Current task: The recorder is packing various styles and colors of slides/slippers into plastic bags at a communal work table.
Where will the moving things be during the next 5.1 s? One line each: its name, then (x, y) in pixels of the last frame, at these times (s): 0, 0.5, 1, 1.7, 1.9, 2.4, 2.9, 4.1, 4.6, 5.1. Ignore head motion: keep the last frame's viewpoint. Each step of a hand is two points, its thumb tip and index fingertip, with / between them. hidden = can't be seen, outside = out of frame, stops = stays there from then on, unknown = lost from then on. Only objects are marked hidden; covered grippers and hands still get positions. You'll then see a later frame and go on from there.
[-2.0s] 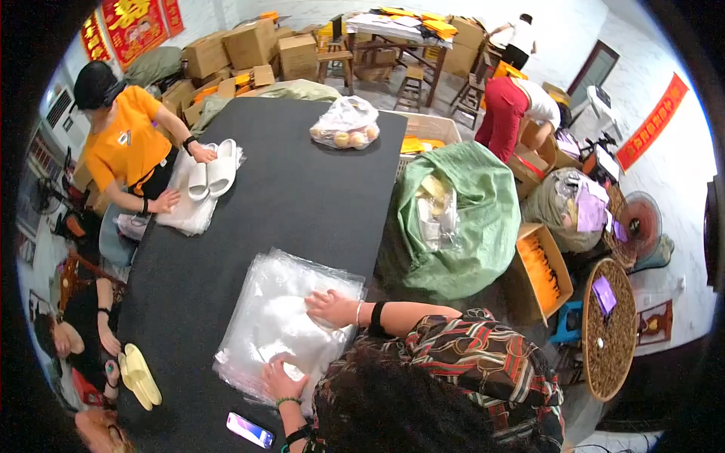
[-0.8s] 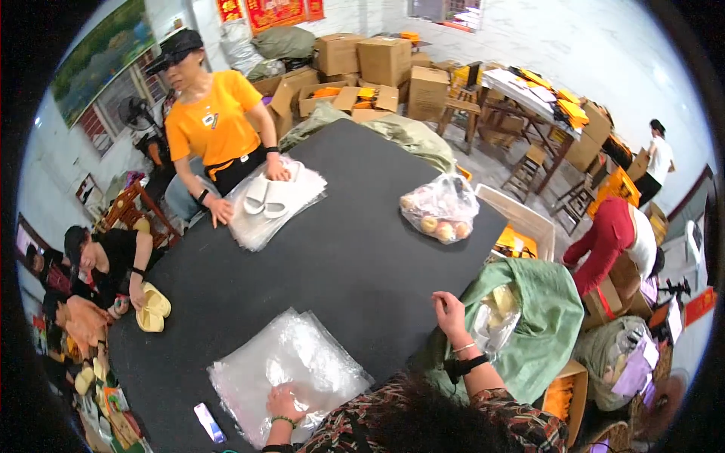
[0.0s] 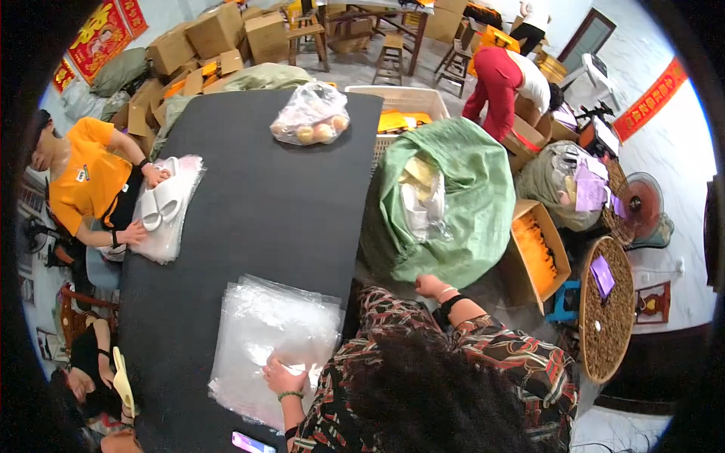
white slide slipper: (432, 211) (432, 211) (432, 211) (432, 211) (432, 211) (414, 197) (436, 205) (270, 212) stops
white slide slipper: (413, 214) (413, 214) (413, 214) (413, 214) (413, 214) (415, 217) (430, 227) (322, 251) hidden hidden
pair of yellow slippers in a clear bag: (419, 177) (419, 177) (419, 177) (419, 177) (425, 171) (423, 177) (433, 172) (221, 254) stops
clear plastic slipper bag: (423, 219) (423, 219) (423, 219) (423, 219) (423, 219) (419, 217) (442, 226) (315, 238) hidden hidden
left hand: (308, 372)/(276, 361) (301, 368)/(273, 360) (300, 365)/(285, 354) (291, 367)/(279, 354) (290, 372)/(279, 363) (298, 373)/(289, 369) (304, 361)/(279, 352) (244, 446)/(197, 446) unknown
right hand: (417, 290)/(416, 286) (421, 265)/(421, 261) (438, 208)/(451, 204) (427, 193)/(427, 187) (426, 184)/(424, 175) (424, 185)/(422, 184) (445, 195)/(443, 188) (262, 227)/(209, 200) outside/(101, 407) (273, 358)/(222, 361)

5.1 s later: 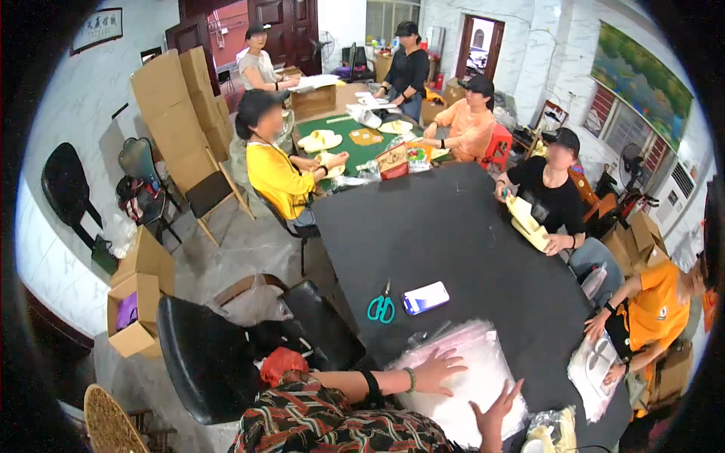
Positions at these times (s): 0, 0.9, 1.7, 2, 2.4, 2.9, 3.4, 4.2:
left hand: (452, 392)/(470, 362) (418, 402)/(441, 380) (419, 402)/(444, 379) (417, 402)/(440, 378) (445, 395)/(460, 372) (425, 405)/(444, 385) (424, 405)/(443, 384) (410, 236)/(399, 208)
right hand: (470, 407)/(511, 381) (433, 432)/(460, 413) (449, 441)/(461, 427) (456, 439)/(464, 423) (489, 411)/(501, 390) (452, 438)/(464, 422) (453, 434)/(463, 422) (448, 421)/(460, 409)

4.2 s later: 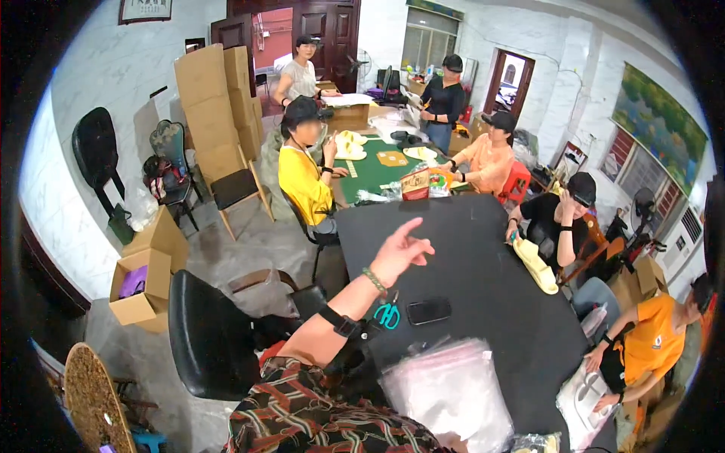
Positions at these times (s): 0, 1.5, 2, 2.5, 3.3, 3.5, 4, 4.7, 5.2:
white slide slipper: outside outside outside outside outside outside outside outside (556, 447)
left hand: (426, 244)/(419, 221) (437, 396)/(451, 381) (485, 345)/(501, 309) (444, 391)/(458, 378) (412, 411)/(432, 406) (413, 410)/(434, 398) (410, 411)/(435, 399) (411, 407)/(430, 398) (411, 404)/(431, 395)
right hand: (436, 436)/(449, 425) (444, 449)/(456, 438) (534, 415)/(553, 356) (465, 404)/(488, 391) outside outside outside outside outside

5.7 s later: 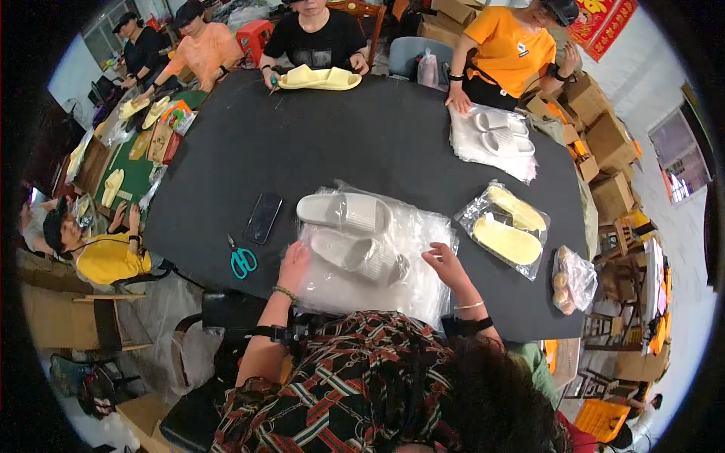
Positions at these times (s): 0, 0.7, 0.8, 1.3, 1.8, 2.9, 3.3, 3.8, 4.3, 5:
white slide slipper: (343, 212) (341, 213) (344, 211) (333, 229) (334, 226) (330, 226) (332, 229) (239, 202) (315, 193) (381, 212)
white slide slipper: (360, 256) (365, 256) (370, 252) (357, 271) (360, 265) (358, 268) (360, 267) (263, 203) (367, 245) (419, 235)
clear plastic slipper bag: (375, 243) (380, 236) (389, 230) (382, 250) (393, 243) (385, 248) (396, 251) (392, 250) (392, 250) hidden
left hand: (306, 248)/(302, 243) (333, 240)/(328, 234) (328, 235)/(325, 232) (317, 248)/(317, 249) (317, 252)/(318, 254) (329, 256)/(332, 229) (345, 252)/(337, 233) (258, 195)/(244, 190) (344, 204)/(330, 198) (407, 238)/(390, 214)
right hand: (423, 257)/(433, 243) (421, 250)/(424, 250) (432, 245)/(435, 246) (429, 237)/(423, 244) (445, 229)/(443, 230) (416, 272)/(427, 260) (424, 279)/(440, 264) (417, 281)/(432, 265) (410, 282)/(429, 263) (403, 294)/(422, 262)

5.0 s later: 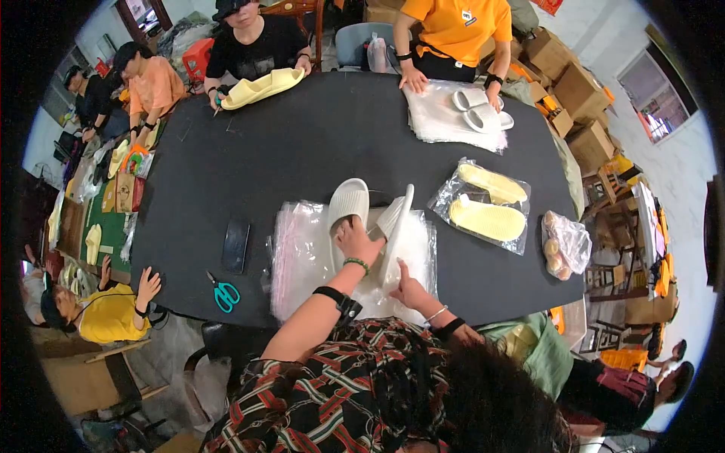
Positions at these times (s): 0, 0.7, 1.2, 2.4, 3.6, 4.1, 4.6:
white slide slipper: (349, 217) (338, 197) (312, 226) (336, 230) (340, 224) (312, 252) (146, 247)
white slide slipper: (393, 232) (384, 232) (341, 263) (352, 270) (367, 265) (329, 287) (179, 265)
left hand: (380, 239)/(358, 218) (381, 219)/(384, 212) (345, 238)/(342, 240) (335, 257)/(340, 242) (333, 260)/(334, 251) (315, 274)/(317, 268) (169, 248)/(168, 244)
right hand: (390, 295)/(403, 258) (403, 283)/(417, 249) (408, 292)/(420, 266) (398, 319)/(399, 262) (402, 315)/(405, 262) (397, 316)/(410, 259) (405, 315)/(415, 260)

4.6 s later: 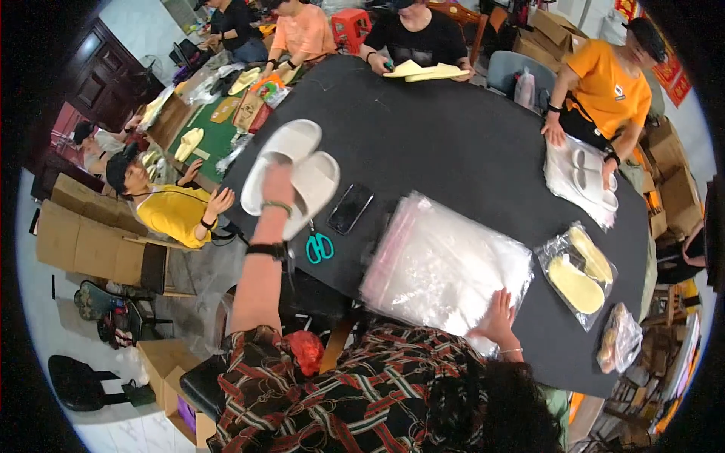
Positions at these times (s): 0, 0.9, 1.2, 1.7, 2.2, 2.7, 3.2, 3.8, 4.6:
white slide slipper: (279, 161) (221, 152) stops
white slide slipper: (308, 193) (238, 158) stops
pair of yellow slippers in a clear bag: (579, 272) (579, 272) (579, 272) (579, 272) (579, 272) (579, 272) (577, 274) (593, 262) (444, 274)
left hand: (290, 175)/(290, 171) (409, 313)/(436, 275) (411, 311)/(433, 276) (407, 297)/(416, 292) (409, 312)/(416, 301) (413, 317)/(443, 288) (432, 311)/(454, 280) (426, 306)/(445, 277) (383, 246)/(384, 237)
right hand: (470, 338)/(502, 293) (477, 303)/(504, 271) (480, 299)/(502, 268) (469, 343)/(475, 308) (465, 340)/(470, 316) (487, 318)/(490, 300) (563, 304)/(571, 277) (613, 284)/(613, 272) (547, 233)/(563, 210)

